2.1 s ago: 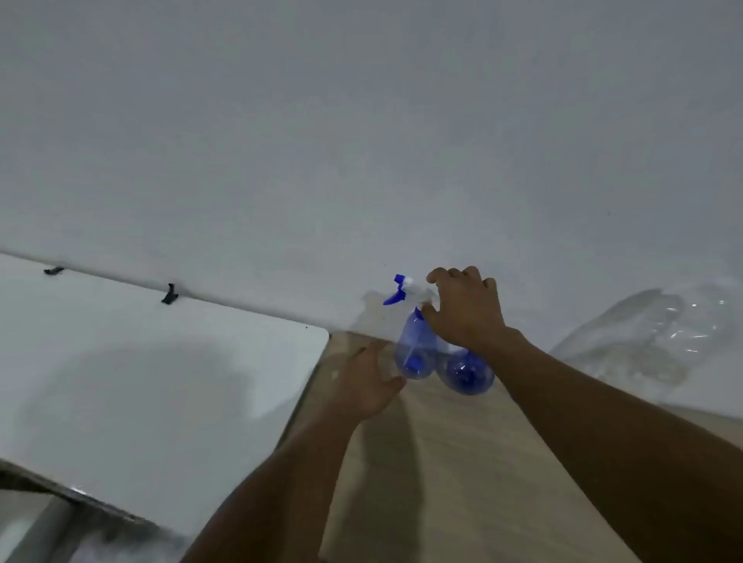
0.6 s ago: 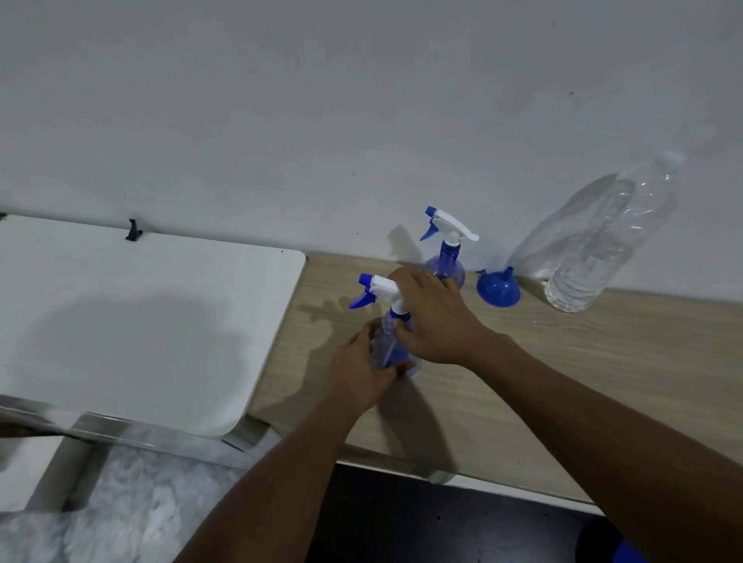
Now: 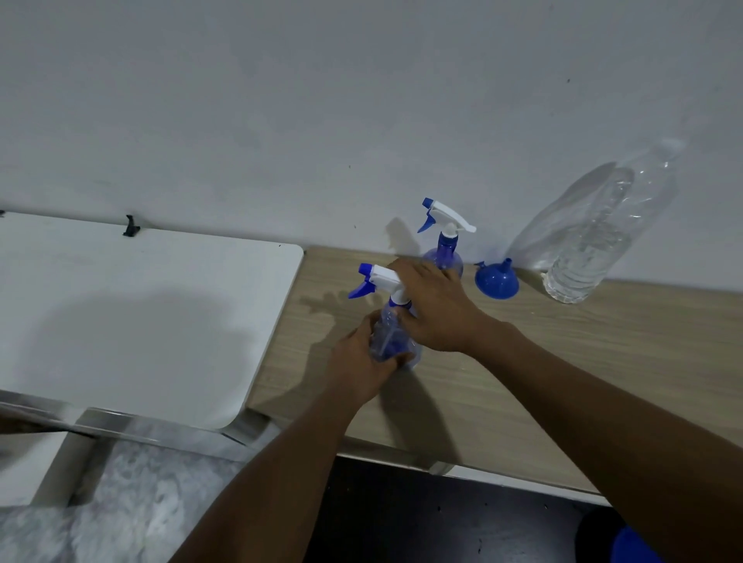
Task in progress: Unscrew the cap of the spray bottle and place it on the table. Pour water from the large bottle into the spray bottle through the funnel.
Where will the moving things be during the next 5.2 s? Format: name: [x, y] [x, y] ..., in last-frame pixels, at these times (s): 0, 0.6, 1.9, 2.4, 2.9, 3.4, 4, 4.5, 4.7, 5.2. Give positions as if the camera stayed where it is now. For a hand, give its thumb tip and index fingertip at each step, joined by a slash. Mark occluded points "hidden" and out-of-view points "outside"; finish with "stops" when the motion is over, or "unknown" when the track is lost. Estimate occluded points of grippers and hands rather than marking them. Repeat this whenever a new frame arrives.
tapered blue spray bottle: [395, 338] [395, 337] [415, 333] [423, 331] [426, 331] [426, 335] stops
white spray nozzle with dark blue trigger: [382, 280] [387, 279] [460, 390] stops
blue plastic funnel: [497, 280] [497, 280] [497, 280] [476, 307] [480, 251] [438, 273] [446, 287] stops
large clear water bottle: [607, 229] [607, 229] [607, 229] [607, 229] [607, 229] [607, 229] [607, 229] [607, 229] [612, 223] [624, 255]
white bottle cap: [671, 146] [671, 146] [671, 146] [671, 146] [671, 146] [671, 146] [671, 146] [671, 146] [677, 160] [694, 199]
left hand: [413, 355]/[382, 321] [411, 356]/[381, 317] [433, 360]/[406, 318] [440, 358]/[413, 318] [443, 359]/[417, 321] [448, 359]/[414, 320] [430, 379]/[399, 357] [588, 326]/[563, 305] [625, 291]/[577, 251] [646, 308]/[580, 259]
right hand: [392, 312]/[390, 280] [397, 322]/[386, 271] [479, 324]/[485, 309] [480, 328]/[485, 293] [471, 248]/[485, 240] [427, 297]/[462, 259] [465, 352]/[505, 285] [661, 199]/[704, 169] [646, 163]/[667, 131] [670, 191]/[695, 190]

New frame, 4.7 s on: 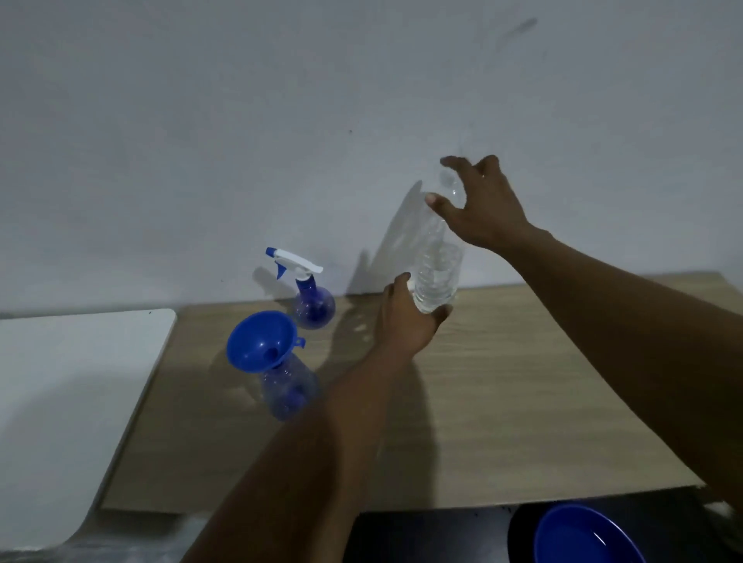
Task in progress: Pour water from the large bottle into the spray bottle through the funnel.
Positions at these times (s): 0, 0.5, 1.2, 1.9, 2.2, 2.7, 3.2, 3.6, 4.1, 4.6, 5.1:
large clear water bottle: [439, 244] [445, 274] [426, 364] [426, 355] [427, 353] [424, 357] [391, 354] [404, 370] [417, 371] stops
white bottle cap: [452, 189] [458, 225] [442, 289] [497, 317] [467, 420] stops
left hand: [452, 307]/[412, 275] [468, 320]/[419, 281] [440, 398]/[420, 344] [438, 413]/[420, 349] [438, 414]/[415, 351] [369, 416]/[363, 417] [275, 416]/[250, 387] [299, 393]/[283, 370] [304, 392]/[282, 360] stops
right hand: [428, 195]/[445, 164] [436, 222]/[460, 217] [416, 303]/[446, 284] [483, 332]/[488, 309] [468, 423]/[466, 405] [398, 396]/[413, 336] [361, 377]/[383, 316] [367, 391]/[372, 320] [376, 389]/[369, 317] stops

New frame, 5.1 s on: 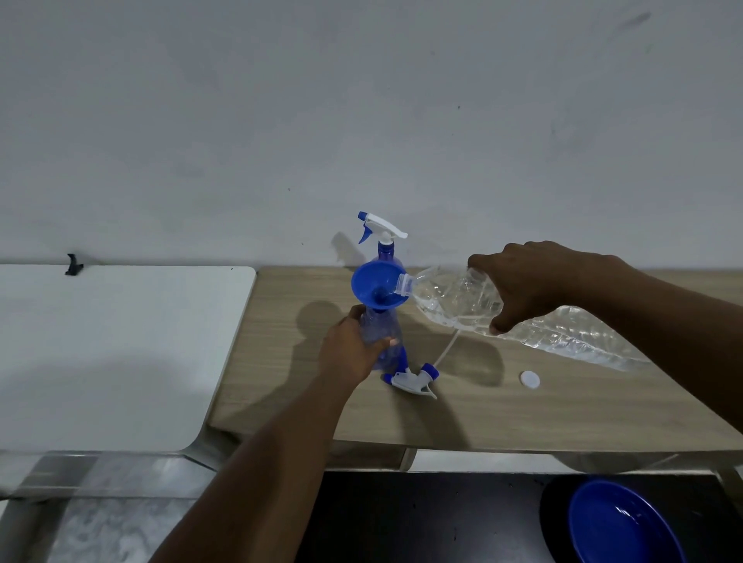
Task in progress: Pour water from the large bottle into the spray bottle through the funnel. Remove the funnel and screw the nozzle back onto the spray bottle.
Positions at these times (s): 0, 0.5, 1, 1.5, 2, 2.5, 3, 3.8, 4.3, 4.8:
tapered blue spray bottle: [381, 337] [380, 336] [380, 337] [379, 338] [372, 344] [370, 344] [356, 338] [355, 338] [357, 338] [362, 340]
white spray nozzle with dark blue trigger: [412, 380] [412, 380] [412, 380] [412, 380] [412, 380] [412, 380] [412, 380] [413, 380] [427, 248] [359, 222]
blue plastic funnel: [381, 284] [381, 284] [381, 284] [381, 284] [381, 284] [363, 293] [394, 282] [392, 320] stops
large clear water bottle: [519, 316] [504, 322] [491, 296] [503, 298] [503, 288] stops
left hand: [396, 337]/[372, 313] [395, 335]/[371, 312] [395, 336]/[371, 310] [393, 339]/[370, 313] [380, 344]/[372, 328] [382, 346]/[359, 320] [373, 348]/[351, 314] [368, 349]/[350, 316] [370, 351]/[350, 317] [374, 352]/[356, 319]
right hand: [486, 329]/[474, 274] [471, 337]/[470, 274] [463, 310]/[503, 273] [471, 317]/[526, 281] [369, 326]/[348, 262] [372, 316]/[344, 269] [378, 291]/[408, 274] [402, 393]/[409, 366] [429, 245]/[429, 244] [363, 214]/[363, 220]

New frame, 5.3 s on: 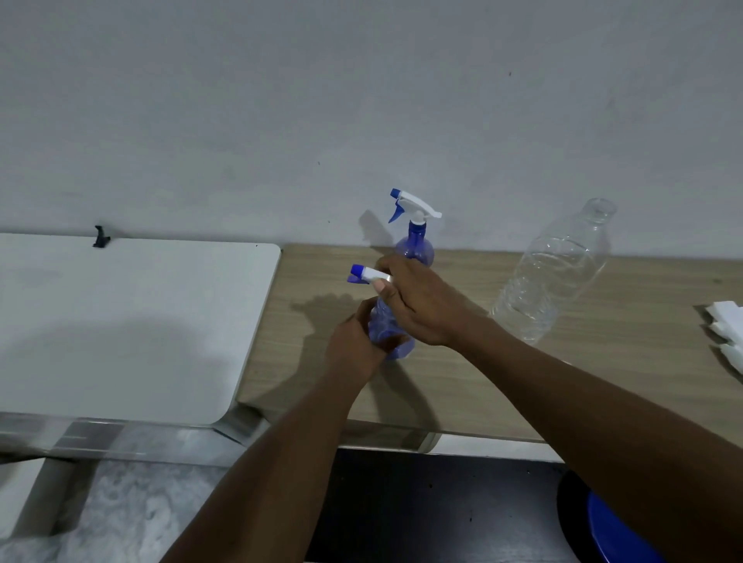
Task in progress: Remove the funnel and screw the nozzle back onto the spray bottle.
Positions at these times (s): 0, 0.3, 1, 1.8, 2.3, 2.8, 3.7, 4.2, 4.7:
tapered blue spray bottle: [390, 327] [391, 329] [394, 329] [396, 330] [417, 348] [501, 393] [506, 406] [369, 277] [356, 242]
white spray nozzle with dark blue trigger: [375, 277] [379, 271] [382, 267] [387, 266] [402, 278] [430, 312] [423, 330] [375, 211] [346, 190]
left hand: [406, 334]/[381, 310] [403, 336]/[382, 303] [401, 338]/[380, 307] [406, 340]/[385, 308] [425, 357]/[409, 331] [350, 360]/[354, 353] [315, 352]/[316, 334] [315, 306]/[315, 288] [326, 290]/[324, 270]
right hand: [378, 278]/[379, 282] [376, 284]/[385, 272] [382, 295]/[391, 264] [389, 299]/[390, 260] [380, 307]/[391, 271] [412, 321]/[415, 331] [407, 342]/[424, 350] [381, 227]/[394, 226] [362, 199]/[363, 198]

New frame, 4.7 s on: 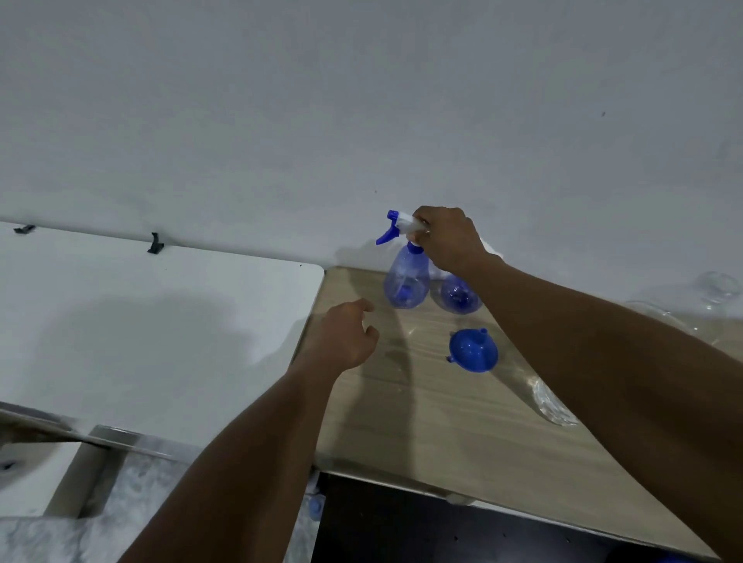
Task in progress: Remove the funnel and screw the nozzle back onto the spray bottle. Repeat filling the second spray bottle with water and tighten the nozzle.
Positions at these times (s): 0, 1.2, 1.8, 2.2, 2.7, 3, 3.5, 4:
round blue spray bottle: [460, 295] [447, 359] [429, 407] [428, 407] [430, 407] stops
white spray nozzle with lighter blue trigger: [491, 250] [456, 300] [428, 374] [430, 378] [432, 380] [434, 383] [508, 300] [495, 412]
left hand: [372, 327]/[371, 303] [457, 386]/[430, 346] [435, 424]/[424, 388] [446, 429]/[429, 386] [449, 430]/[429, 384] [448, 430]/[429, 387] [445, 427]/[426, 378] [447, 429]/[425, 379]
right hand: [418, 234]/[419, 232] [463, 315]/[464, 304] [424, 377]/[433, 359] [427, 392]/[431, 357] [425, 409]/[430, 356] [427, 412]/[428, 353] [509, 284]/[509, 277] [496, 400]/[498, 401]

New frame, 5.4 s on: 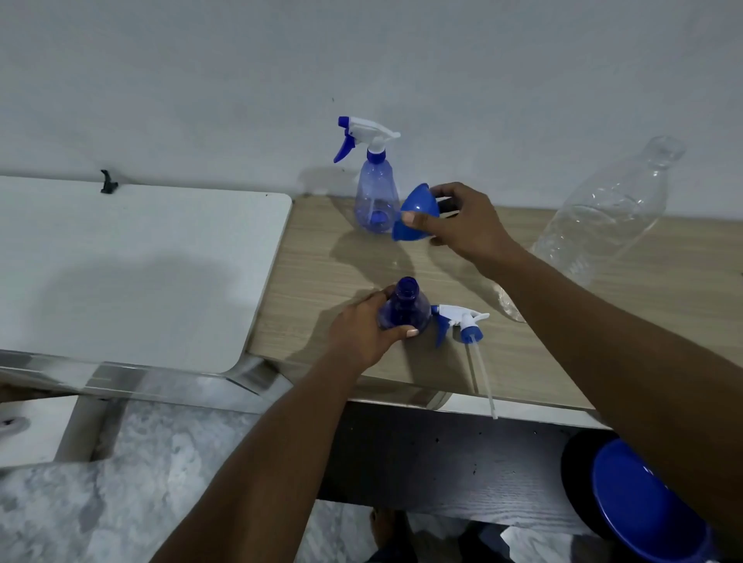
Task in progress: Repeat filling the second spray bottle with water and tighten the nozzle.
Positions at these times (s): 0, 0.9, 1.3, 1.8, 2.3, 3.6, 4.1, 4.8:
blue plastic funnel: [416, 214] [415, 263] stops
large clear water bottle: [592, 228] [592, 228] [592, 228] [571, 236] [551, 265] [578, 287] stops
left hand: [416, 326]/[394, 285] [418, 321]/[400, 297] [425, 318]/[401, 294] [425, 317]/[402, 297] [428, 316]/[404, 297] [427, 317]/[402, 297] stops
right hand: [405, 212]/[426, 196] [415, 302]/[444, 241] [532, 270]/[583, 278] [531, 234]/[589, 216] [513, 285]/[526, 221] [537, 302]/[522, 231] stops

